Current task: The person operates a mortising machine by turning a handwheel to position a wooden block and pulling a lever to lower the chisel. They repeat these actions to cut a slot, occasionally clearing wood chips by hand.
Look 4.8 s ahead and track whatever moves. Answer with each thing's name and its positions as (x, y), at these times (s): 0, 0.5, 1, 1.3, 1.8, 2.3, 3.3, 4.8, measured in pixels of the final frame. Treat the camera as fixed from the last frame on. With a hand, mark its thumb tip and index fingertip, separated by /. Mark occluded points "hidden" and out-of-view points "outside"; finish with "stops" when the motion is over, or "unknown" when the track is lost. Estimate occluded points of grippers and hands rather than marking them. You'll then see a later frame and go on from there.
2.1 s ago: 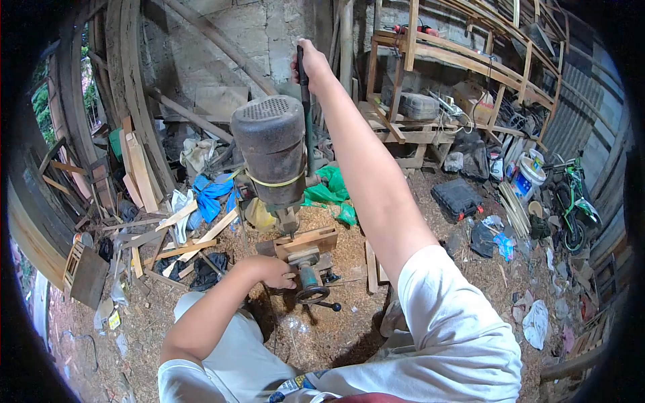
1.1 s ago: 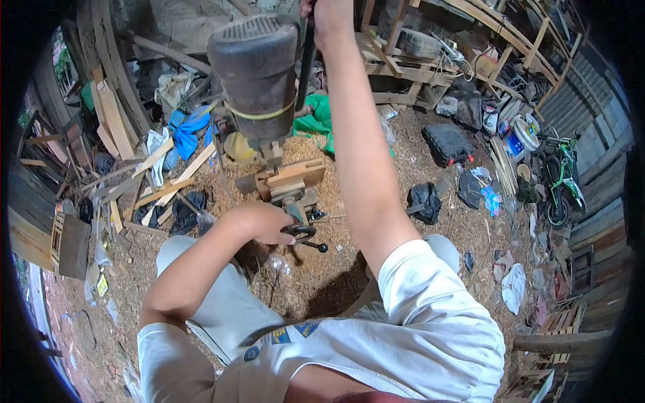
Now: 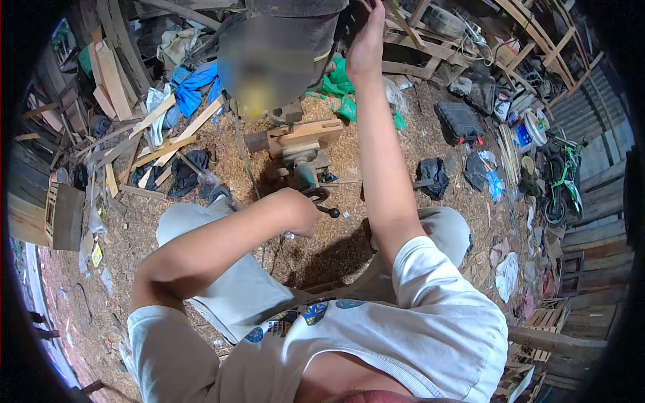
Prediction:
long green machine lever with black grip: (348, 22) (341, 32) hidden hidden hidden hidden hidden outside
left hand: (311, 238)/(306, 222) (310, 240)/(305, 223) (308, 237)/(303, 222) (307, 241)/(301, 226) (307, 240)/(303, 225) (307, 237)/(296, 225) (304, 236)/(304, 217) (308, 73)/(294, 9)
right hand: (386, 4)/outside (351, 42)/(340, 20) (368, 81)/(353, 76) (343, 159)/(341, 167) (336, 171)/(323, 179) (334, 172)/(322, 176) (337, 166)/(341, 172) outside

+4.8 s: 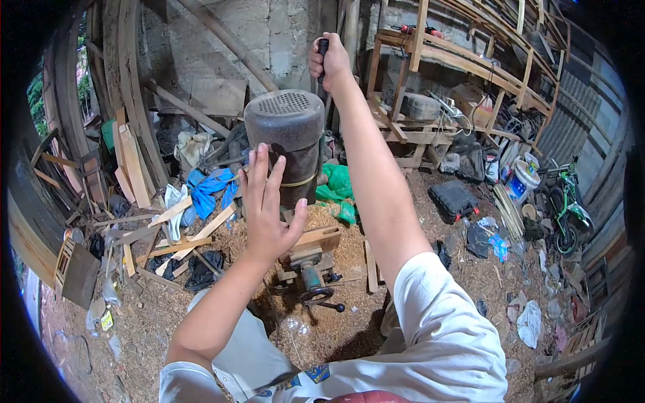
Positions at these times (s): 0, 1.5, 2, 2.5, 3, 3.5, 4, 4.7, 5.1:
long green machine lever with black grip: (319, 86) (326, 136) hidden hidden hidden hidden hidden hidden hidden
left hand: (297, 201)/(281, 157) (263, 216)/(250, 158) (245, 227)/(243, 167) (213, 211)/(217, 175) (158, 217)/(181, 195) (152, 226)/(182, 198) (168, 221)/(195, 200) (169, 221)/(204, 203) (173, 219)/(209, 202)
right hand: (323, 34)/(315, 49) (350, 98)/(326, 95) (350, 181)/(331, 172) (315, 258)/(315, 263) (314, 260)/(315, 265) stops

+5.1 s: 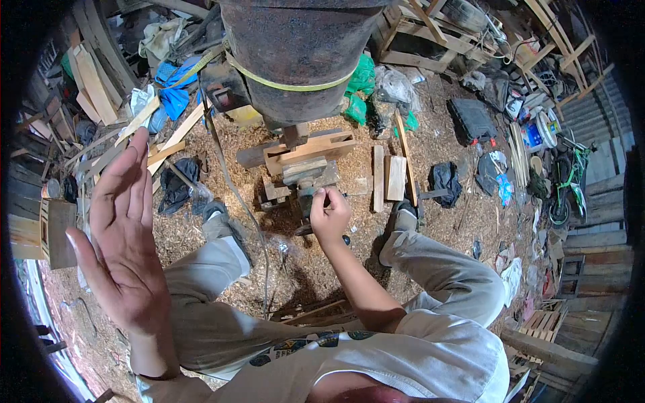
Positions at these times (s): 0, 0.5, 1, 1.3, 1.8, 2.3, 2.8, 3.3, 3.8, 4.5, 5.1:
left hand: (63, 230)/(124, 148) (64, 226)/(122, 148) (173, 197)/(115, 130) (216, 148)/(136, 87) (217, 114)/(152, 59) (213, 111)/(152, 59) (210, 111)/(157, 56) (211, 113)/(153, 59) (214, 109)/(156, 59) (212, 108)/(145, 58) (211, 102)/(150, 57)
right hand: (321, 190)/(321, 198) (320, 192)/(320, 198) (320, 190)/(321, 195) (319, 190)/(319, 193) (319, 189)/(321, 192) (320, 190)/(320, 192) (351, 141)/(348, 125) (356, 34)/(350, 33) (362, 48)/(356, 50) (358, 80)/(363, 60) (360, 56)/(358, 54)

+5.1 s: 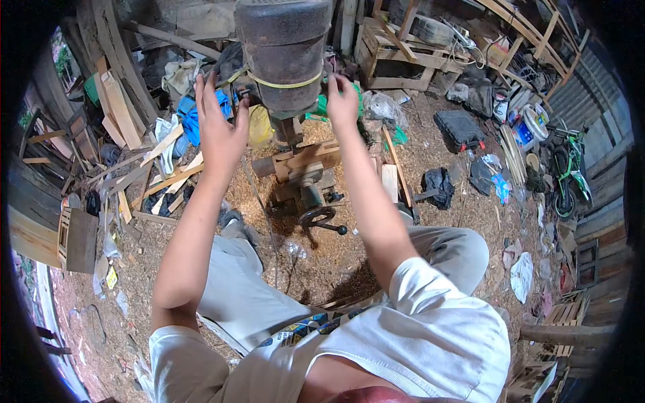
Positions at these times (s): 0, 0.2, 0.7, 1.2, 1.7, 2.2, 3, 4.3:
left hand: (242, 101)/(210, 74) (243, 100)/(210, 73) (244, 97)/(202, 72) (244, 99)/(202, 76) (243, 104)/(203, 79) (248, 104)/(213, 76) (254, 113)/(233, 81) (267, 114)/(254, 79)
right hand: (330, 77)/(331, 76) (327, 144)/(327, 142) (314, 181)/(318, 175) (316, 191)/(320, 180) (316, 191)/(317, 184) (314, 191)/(315, 187) (313, 191)/(315, 189) (336, 142)/(335, 142)

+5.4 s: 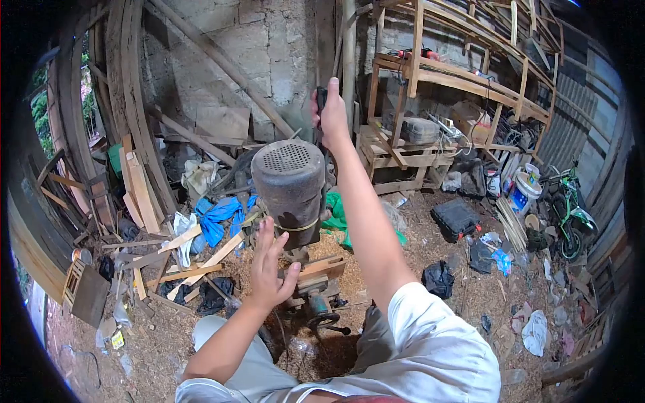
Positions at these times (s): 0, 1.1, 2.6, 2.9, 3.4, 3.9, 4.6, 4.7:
long green machine lever with black grip: (321, 126) (335, 170) (354, 226) (356, 237) (358, 257) (354, 252) (341, 246) (343, 246)
left hand: (294, 261)/(284, 233) (302, 254)/(289, 213) (298, 279)/(272, 233) unknown
right hand: (334, 78)/(314, 100) (345, 113)/(335, 131) (387, 222)/(366, 229) (387, 245)/(368, 246) (393, 273)/(374, 274) (390, 280)/(376, 283) (319, 282)/(352, 289) (323, 288)/(355, 288)

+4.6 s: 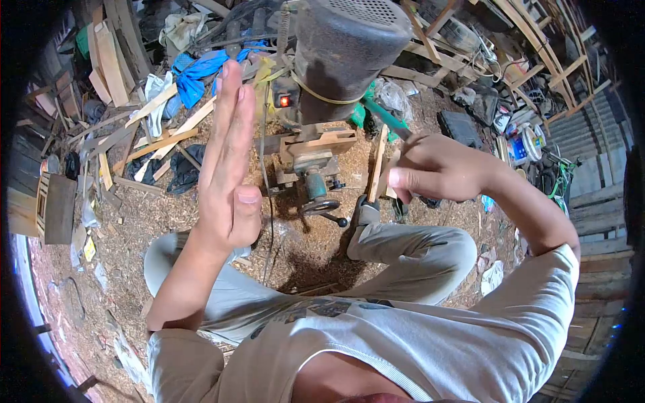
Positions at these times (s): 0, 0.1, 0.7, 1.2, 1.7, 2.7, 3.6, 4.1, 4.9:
long green machine lever with black grip: (397, 126) (397, 126) (385, 135) (381, 150) (356, 174) (384, 171) (404, 64) (380, 41) hidden
left hand: (258, 199)/(252, 82) (246, 202)/(241, 80) (226, 185)/(219, 69) unknown
right hand: (388, 179)/(414, 194) (386, 187)/(418, 193) (387, 199)/(407, 209) (378, 216)/(390, 222) (332, 232)/(341, 228) (367, 235)/(373, 235) (424, 73)/(419, 38) (371, 63)/(378, 39) (366, 114)/(370, 97)

